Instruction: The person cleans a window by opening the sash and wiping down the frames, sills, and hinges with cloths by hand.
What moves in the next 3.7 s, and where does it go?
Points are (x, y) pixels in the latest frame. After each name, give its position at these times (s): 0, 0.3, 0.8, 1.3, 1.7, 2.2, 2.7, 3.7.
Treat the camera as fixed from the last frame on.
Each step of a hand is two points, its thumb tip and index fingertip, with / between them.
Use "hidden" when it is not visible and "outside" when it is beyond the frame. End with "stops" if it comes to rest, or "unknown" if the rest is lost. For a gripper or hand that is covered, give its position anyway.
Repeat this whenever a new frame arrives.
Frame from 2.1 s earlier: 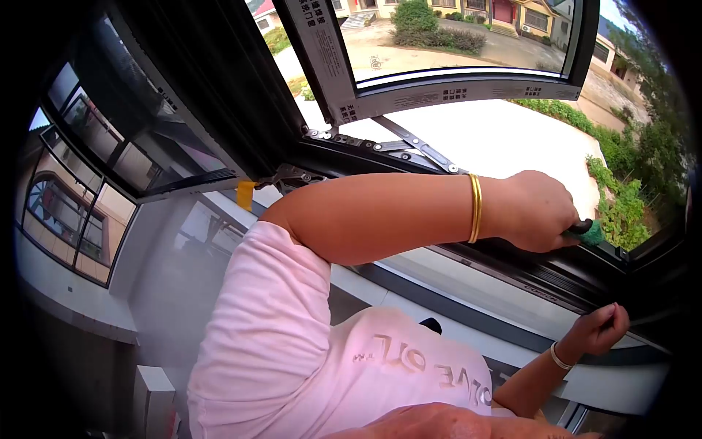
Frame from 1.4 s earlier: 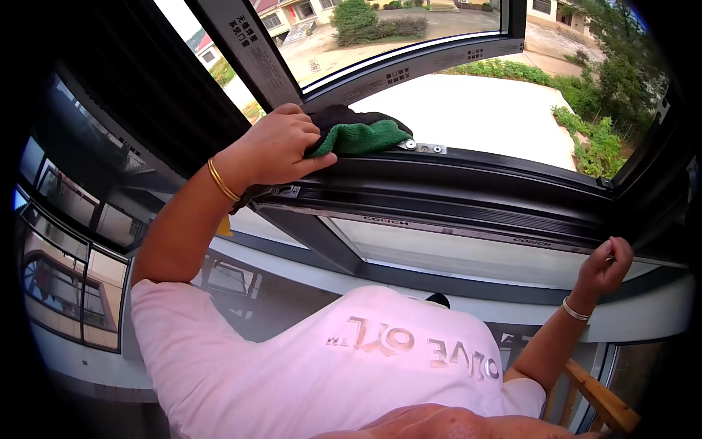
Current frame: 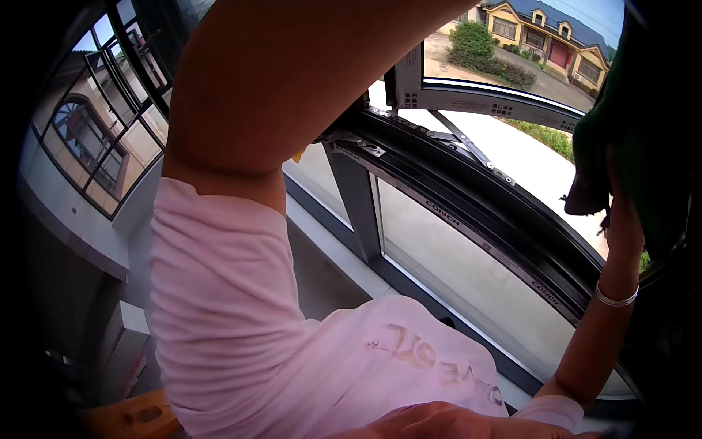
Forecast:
green and black cloth: (636, 143) (527, 99) (362, 145) (390, 176) (457, 219) (366, 155) (409, 174) (590, 364)
right hand: (606, 159)/(629, 141) (556, 134)/(563, 115) (386, 135)/(370, 118) (435, 198)/(419, 172) (488, 250)/(490, 214) (379, 171)/(377, 149) (422, 206)/(428, 174) (576, 380)/(603, 375)

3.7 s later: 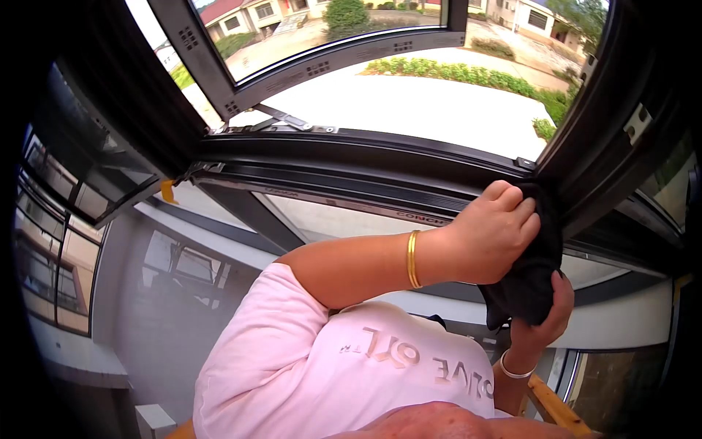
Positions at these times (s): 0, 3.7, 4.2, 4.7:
green and black cloth: (531, 269) hidden (221, 178) (314, 202)

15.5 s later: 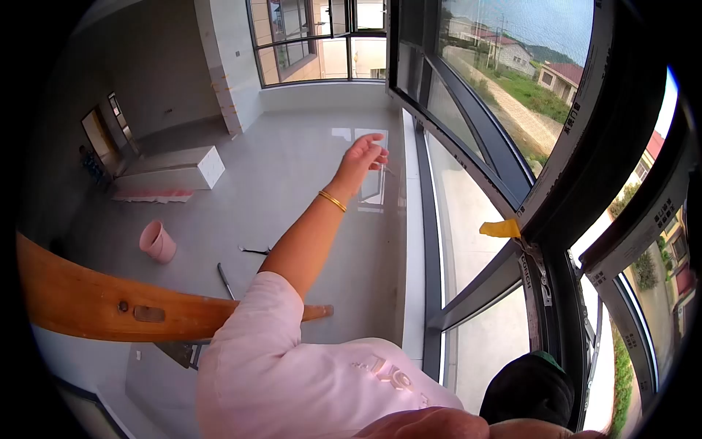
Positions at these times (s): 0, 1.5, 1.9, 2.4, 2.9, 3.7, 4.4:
green and black cloth: (529, 392) (471, 316) (467, 284) (481, 389) (515, 338) (516, 273) (508, 267)
left hand: (378, 147)/(384, 141) (478, 294)/(492, 295) (459, 304)/(478, 298) (444, 365)/(453, 364) (473, 318)/(478, 311) (455, 286)/(462, 281) (454, 280)/(456, 278)
right hand: (533, 437)/outside (479, 332)/(501, 325) (459, 322)/(486, 312) (497, 395)/(508, 390) (537, 336)/(565, 310) (529, 265)/(536, 247) (517, 260)/(524, 232)

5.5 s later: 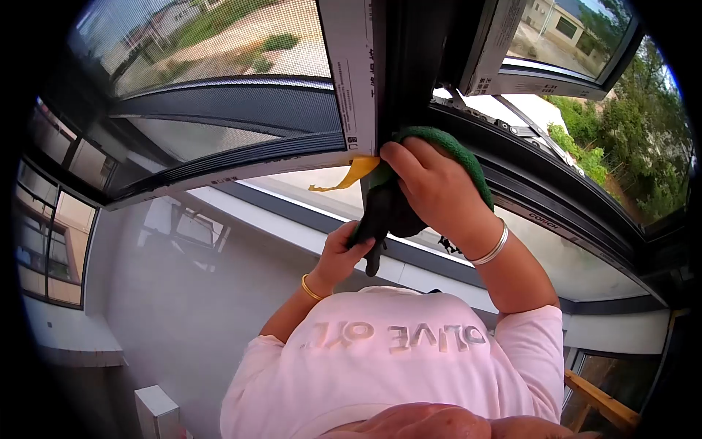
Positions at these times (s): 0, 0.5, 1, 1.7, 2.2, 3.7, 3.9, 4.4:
green and black cloth: (395, 198) (407, 196) (413, 188) (402, 192) (428, 203) (600, 278) (571, 279) (457, 286)
left hand: (372, 241)/(374, 236) (373, 252)/(372, 245) (376, 256)/(374, 251) (386, 244)/(387, 233) (384, 240)/(388, 223) (567, 300)/(566, 280) (531, 288)/(530, 271) (477, 324)/(455, 268)
right hand: (404, 176)/(384, 154) (419, 170)/(405, 148) (424, 168)/(411, 123) (395, 171)/(401, 113) (434, 179)/(445, 147) (626, 264)/(632, 250) (599, 264)/(616, 251) (472, 273)/(475, 268)

